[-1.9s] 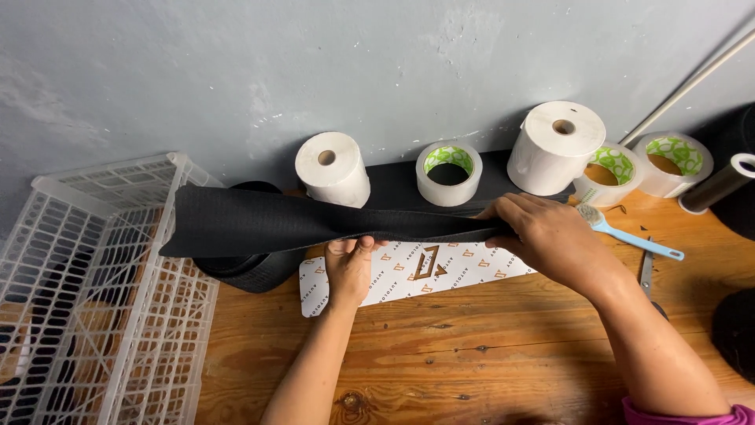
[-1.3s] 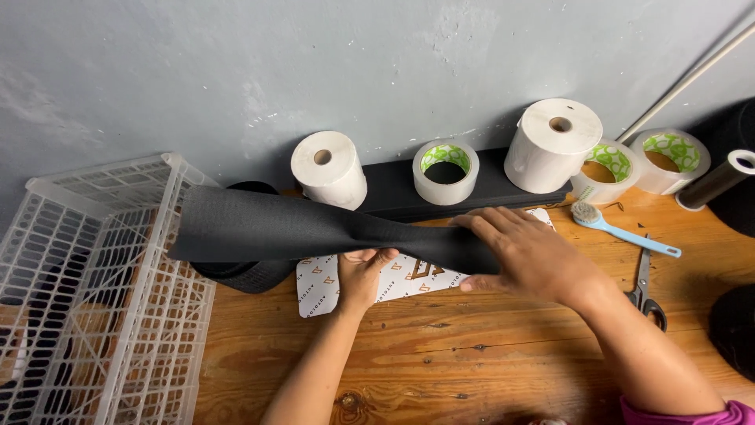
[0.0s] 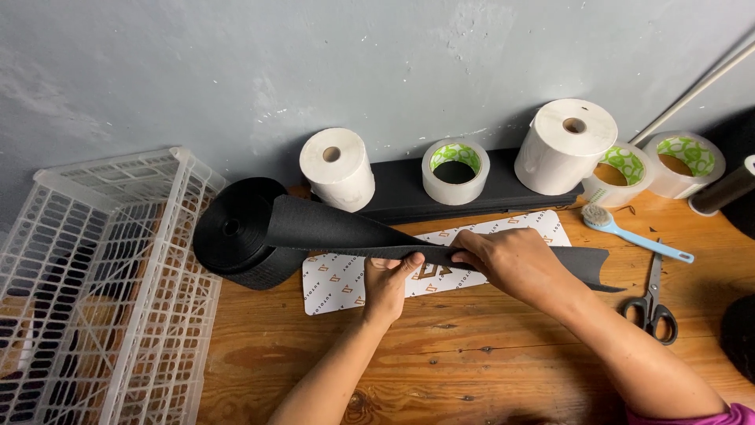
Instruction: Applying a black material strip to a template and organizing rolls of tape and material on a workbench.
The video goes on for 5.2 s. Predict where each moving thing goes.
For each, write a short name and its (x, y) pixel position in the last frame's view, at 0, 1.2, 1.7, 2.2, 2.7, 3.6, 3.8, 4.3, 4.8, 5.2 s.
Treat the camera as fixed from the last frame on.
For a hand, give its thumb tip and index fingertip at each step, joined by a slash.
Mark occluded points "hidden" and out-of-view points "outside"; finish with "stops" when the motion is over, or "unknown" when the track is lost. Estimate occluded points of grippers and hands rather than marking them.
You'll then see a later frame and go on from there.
black material strip: (425, 250) (482, 245) (448, 260) stops
left hand: (421, 256)/(412, 238) (304, 211)/(287, 202) (420, 262)/(423, 259) (418, 285)/(415, 250) (434, 280)/(424, 240) (442, 290)/(436, 247) (445, 288)/(435, 244) (454, 298)/(435, 246) (450, 296)/(436, 247) (435, 297)/(426, 252)
right hand: (461, 251)/(466, 251) (499, 246)/(493, 239) (442, 276)/(438, 253) (436, 311)/(421, 236) (449, 269)/(438, 224) (436, 321)/(430, 260) (437, 322)/(436, 257) (439, 316)/(440, 253) (459, 313)/(465, 247) (473, 301)/(484, 235)

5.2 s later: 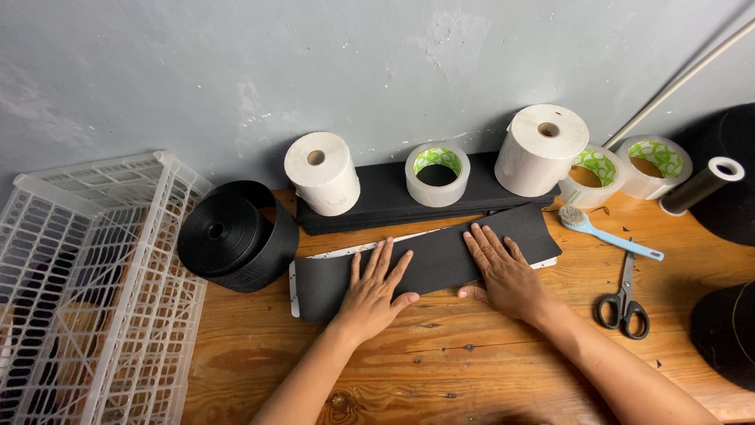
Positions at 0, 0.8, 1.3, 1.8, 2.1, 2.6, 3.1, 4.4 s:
left hand: (419, 296)/(410, 252) (331, 292)/(327, 258) (363, 286)/(354, 251) (367, 286)/(362, 252) (367, 287)/(361, 253) (366, 287)/(360, 253) (367, 288)/(360, 253) (389, 290)/(384, 250)
right hand: (457, 300)/(467, 236) (458, 295)/(466, 236) (457, 299)/(471, 236) (384, 329)/(381, 265) (439, 303)/(445, 244) (508, 280)/(527, 227) (433, 312)/(441, 243) (461, 303)/(468, 250)

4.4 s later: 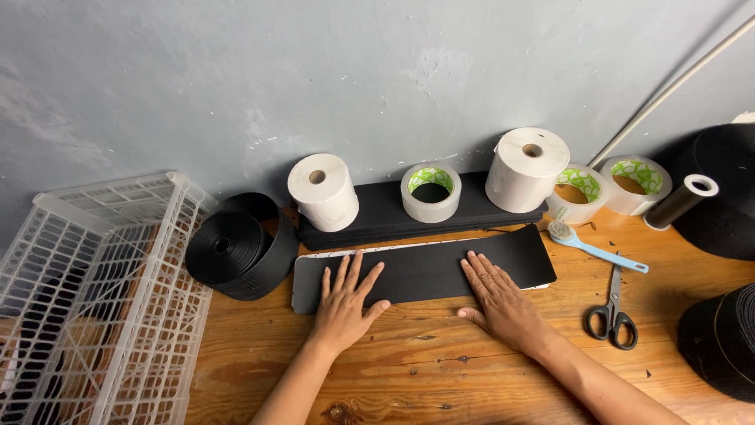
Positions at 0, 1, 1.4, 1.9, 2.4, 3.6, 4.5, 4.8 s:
left hand: (387, 302)/(382, 263) (378, 297)/(365, 256) (396, 298)/(387, 263) (376, 287)/(382, 262) (378, 292)/(382, 265) (381, 296)/(385, 265) (390, 319)/(387, 269) (392, 310)/(397, 276)
right hand: (457, 315)/(462, 263) (458, 302)/(459, 260) (459, 299)/(459, 261) (475, 283)/(473, 265) (455, 292)/(447, 263) (447, 301)/(442, 260) (467, 313)/(473, 250) (449, 326)/(450, 264)

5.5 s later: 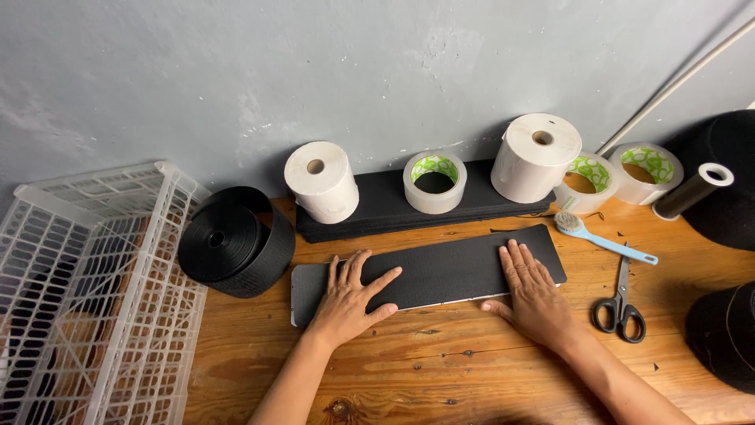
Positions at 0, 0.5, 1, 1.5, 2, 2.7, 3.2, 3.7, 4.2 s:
left hand: (396, 306)/(398, 269) (364, 298)/(363, 262) (338, 305)/(305, 264) (334, 304)/(304, 275) (350, 306)/(316, 277) (359, 315)/(330, 273) stops
right hand: (480, 311)/(502, 250) (490, 307)/(516, 247) (490, 303)/(514, 244) (490, 303)/(510, 246) (486, 304)/(508, 248) (509, 295)/(508, 249) (505, 300)/(510, 256) (509, 304)/(511, 258) (515, 297)/(513, 261)

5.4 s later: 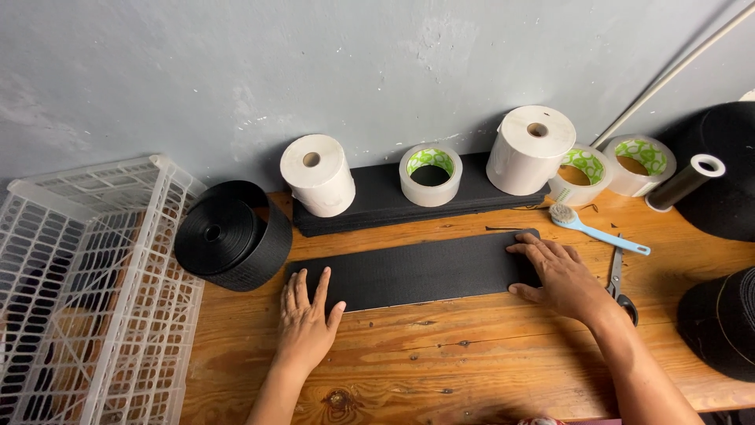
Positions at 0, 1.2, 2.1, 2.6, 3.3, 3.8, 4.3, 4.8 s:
left hand: (340, 303)/(326, 268) (384, 298)/(366, 260) (385, 298)/(362, 258) (385, 298)/(362, 258) (403, 290)/(399, 248) (438, 290)/(434, 251) stops
right hand: (514, 289)/(511, 252) (448, 313)/(453, 255) (511, 264)/(515, 228) (480, 286)/(485, 239) (510, 274)/(523, 233) (435, 306)/(440, 251) (399, 333)/(401, 275) (477, 292)/(488, 242)

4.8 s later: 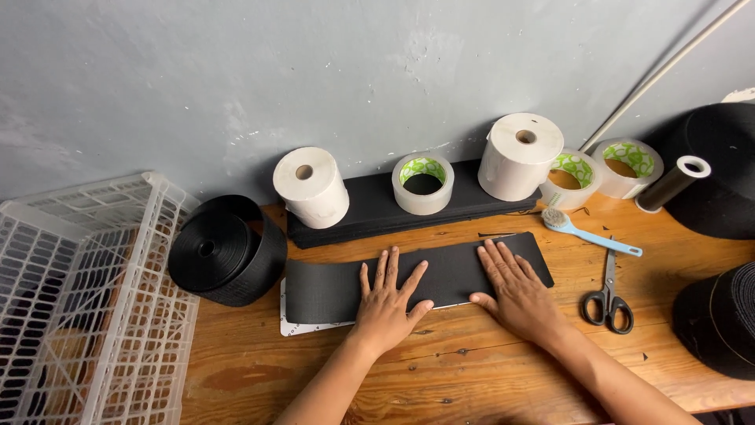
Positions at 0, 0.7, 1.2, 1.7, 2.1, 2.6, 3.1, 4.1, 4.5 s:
black material strip: (418, 279) (419, 277) (415, 281) (413, 280) (415, 279) (413, 285) (413, 282) (414, 262) (416, 275)
left hand: (430, 301)/(425, 261) (432, 307)/(419, 264) (302, 300)/(288, 271) (295, 298)/(283, 287) (288, 301)/(287, 297) (289, 306)/(286, 301) (281, 300)/(282, 291) (275, 298)/(268, 290) (288, 295)/(281, 280)
right hand: (470, 299)/(479, 249) (516, 264)/(522, 238) (516, 263)/(529, 236) (529, 257)/(538, 237) (535, 256)/(540, 251) (535, 260)/(537, 255) (539, 252)/(549, 245) (556, 246)/(562, 246) (544, 256)/(552, 256)

